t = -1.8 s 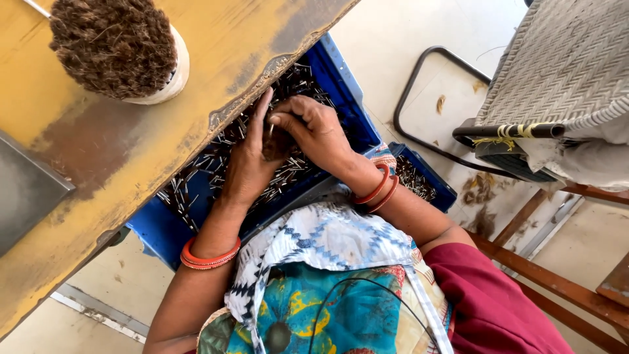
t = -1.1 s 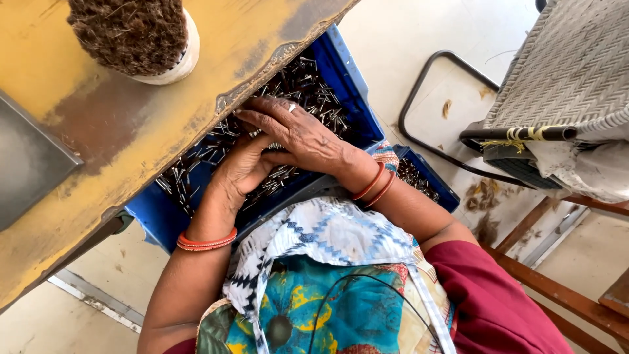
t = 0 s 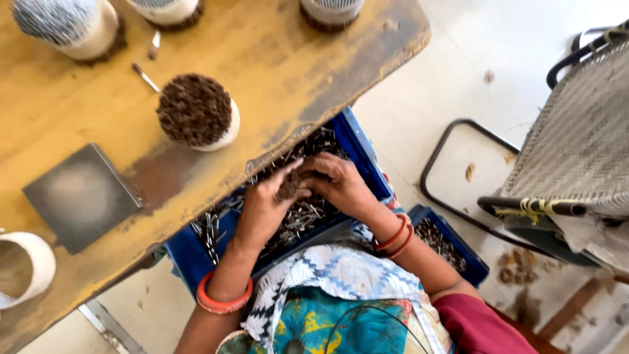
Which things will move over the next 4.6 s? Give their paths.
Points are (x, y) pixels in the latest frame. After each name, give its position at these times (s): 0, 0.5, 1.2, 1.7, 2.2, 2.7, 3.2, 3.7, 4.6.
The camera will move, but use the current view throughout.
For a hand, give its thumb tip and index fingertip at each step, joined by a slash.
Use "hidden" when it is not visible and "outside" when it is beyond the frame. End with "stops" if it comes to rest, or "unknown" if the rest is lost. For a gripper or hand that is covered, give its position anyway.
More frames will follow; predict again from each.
white ring packed with brown brush heads: (198, 112) (198, 112) (207, 113) (210, 103) (204, 106) (201, 103) (189, 111) (188, 116) (192, 118)
bunch of brush heads with metal ferrules: (291, 185) (298, 136) (264, 54) stops
left hand: (303, 194)/(298, 156) (302, 128)/(286, 117) (253, 152)/(150, 54) (252, 145)/(181, 27) (257, 143)/(189, 36) (261, 146)/(190, 31) (263, 137)/(154, 29) (257, 129)/(160, 38) (227, 111)/(153, 30)
right hand: (307, 185)/(301, 173) (300, 181)/(296, 174) (291, 203)/(287, 197) (234, 133)/(222, 126) (250, 135)/(227, 129) (249, 124)/(235, 116) (220, 174)/(192, 57) (219, 172)/(194, 63) (309, 98)/(301, 80)

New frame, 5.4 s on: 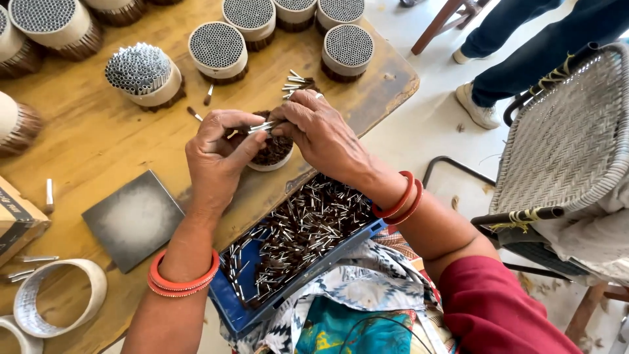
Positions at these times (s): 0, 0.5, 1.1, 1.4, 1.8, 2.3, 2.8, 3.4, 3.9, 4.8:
white ring packed with brown brush heads: (268, 146) (268, 146) (261, 144) (259, 143) (262, 144) (254, 141) (244, 137) (251, 142) (227, 155) (237, 148)
single wide brush head: hidden hidden hidden hidden hidden hidden (283, 123) (278, 134) (172, 143) (73, 198)
small cluster of brush heads: (261, 127) (277, 130) hidden hidden hidden hidden hidden hidden hidden hidden
left hand: (262, 136)/(254, 122) (251, 141)/(243, 117) (275, 172)/(255, 109) (276, 173)/(255, 106) (280, 177)/(251, 100) (284, 172)/(221, 86) (281, 167)/(198, 86) (277, 158)/(263, 127) (169, 169)/(155, 166) (273, 170)/(201, 94)
right hand: (277, 129)/(275, 116) (287, 122)/(280, 114) (288, 164)/(273, 160) (288, 167)/(267, 155) (292, 169)/(271, 162) (275, 144)/(263, 137) (294, 97)/(297, 93) (295, 113)/(300, 110) (295, 130)/(292, 109) (254, 207)/(229, 116)

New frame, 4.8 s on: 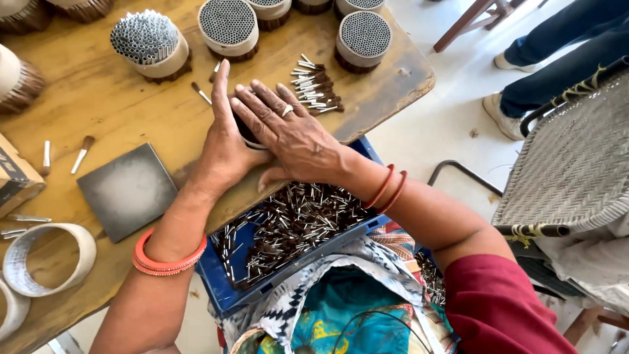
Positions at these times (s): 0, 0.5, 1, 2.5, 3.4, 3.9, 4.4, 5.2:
white ring packed with brown brush heads: (252, 123) (253, 121) (258, 125) (267, 127) (266, 121) (275, 120) (277, 117) (282, 120)
left hand: (285, 150)/(219, 64) (282, 153)/(198, 70) (270, 156)/(221, 75) (267, 111)/(266, 95) (283, 161)/(276, 95) (297, 161)/(247, 70) (299, 149)/(242, 65) (333, 153)/(312, 88)
right hand: (263, 185)/(246, 89) (254, 149)/(248, 39) (272, 147)/(264, 69) (307, 113)/(305, 75) (299, 146)/(266, 122) (291, 149)/(276, 97) (350, 104)/(339, 98) (343, 110)/(341, 97)

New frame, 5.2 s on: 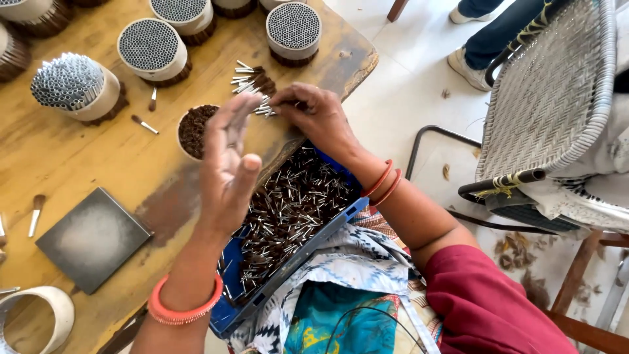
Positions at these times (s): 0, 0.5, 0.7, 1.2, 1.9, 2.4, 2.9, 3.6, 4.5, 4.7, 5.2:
white ring packed with brown brush heads: (200, 133) (200, 133) (200, 133) (200, 133) (200, 133) (188, 142) (188, 145) (184, 145) (183, 149) stops
small cluster of brush heads: hidden hidden hidden (256, 116) (257, 99) hidden hidden hidden hidden hidden hidden
left hand: (258, 158)/(232, 95) (223, 101)/(211, 66) (213, 109)/(206, 68) (220, 113)/(213, 68) (252, 102)/(243, 96) (222, 162)/(159, 87) (232, 168)/(210, 109) (238, 169)/(163, 87) (234, 169)/(133, 99) (217, 175)/(152, 105) (214, 180)/(163, 118)
right hand: (281, 108)/(276, 95) (305, 72)/(277, 56) (273, 111)/(261, 71) (272, 118)/(264, 105) (262, 106)/(254, 85) (255, 143)/(244, 143) (229, 155)/(211, 155) (225, 160)/(214, 156) (206, 159)/(181, 61) (206, 173)/(173, 96) (225, 177)/(181, 112)

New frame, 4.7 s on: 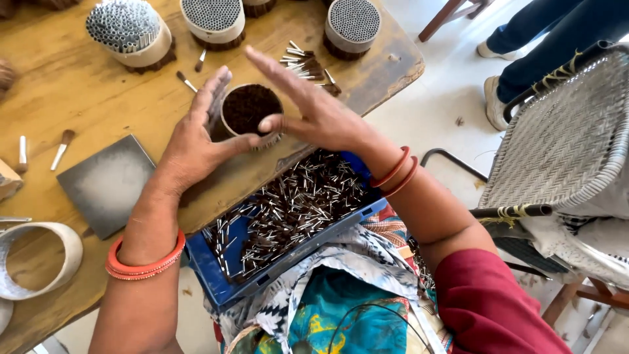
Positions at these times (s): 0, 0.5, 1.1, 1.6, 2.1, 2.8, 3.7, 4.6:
white ring packed with brown brush heads: (252, 113) (254, 116) (252, 114) (242, 135) (248, 102) (255, 101) (241, 114) (261, 118)
left hand: (264, 146)/(219, 63) (262, 149)/(229, 78) (246, 133)/(230, 81) (240, 165)/(221, 104) (265, 137)/(231, 68) (267, 135)/(260, 73) (277, 137)/(214, 51) (267, 154)/(241, 81)
right hand: (259, 141)/(247, 58) (273, 149)/(250, 76) (268, 140)/(252, 69) (272, 166)/(234, 98) (275, 134)/(252, 93) (281, 137)/(251, 108) (239, 158)/(231, 67) (272, 150)/(253, 65)

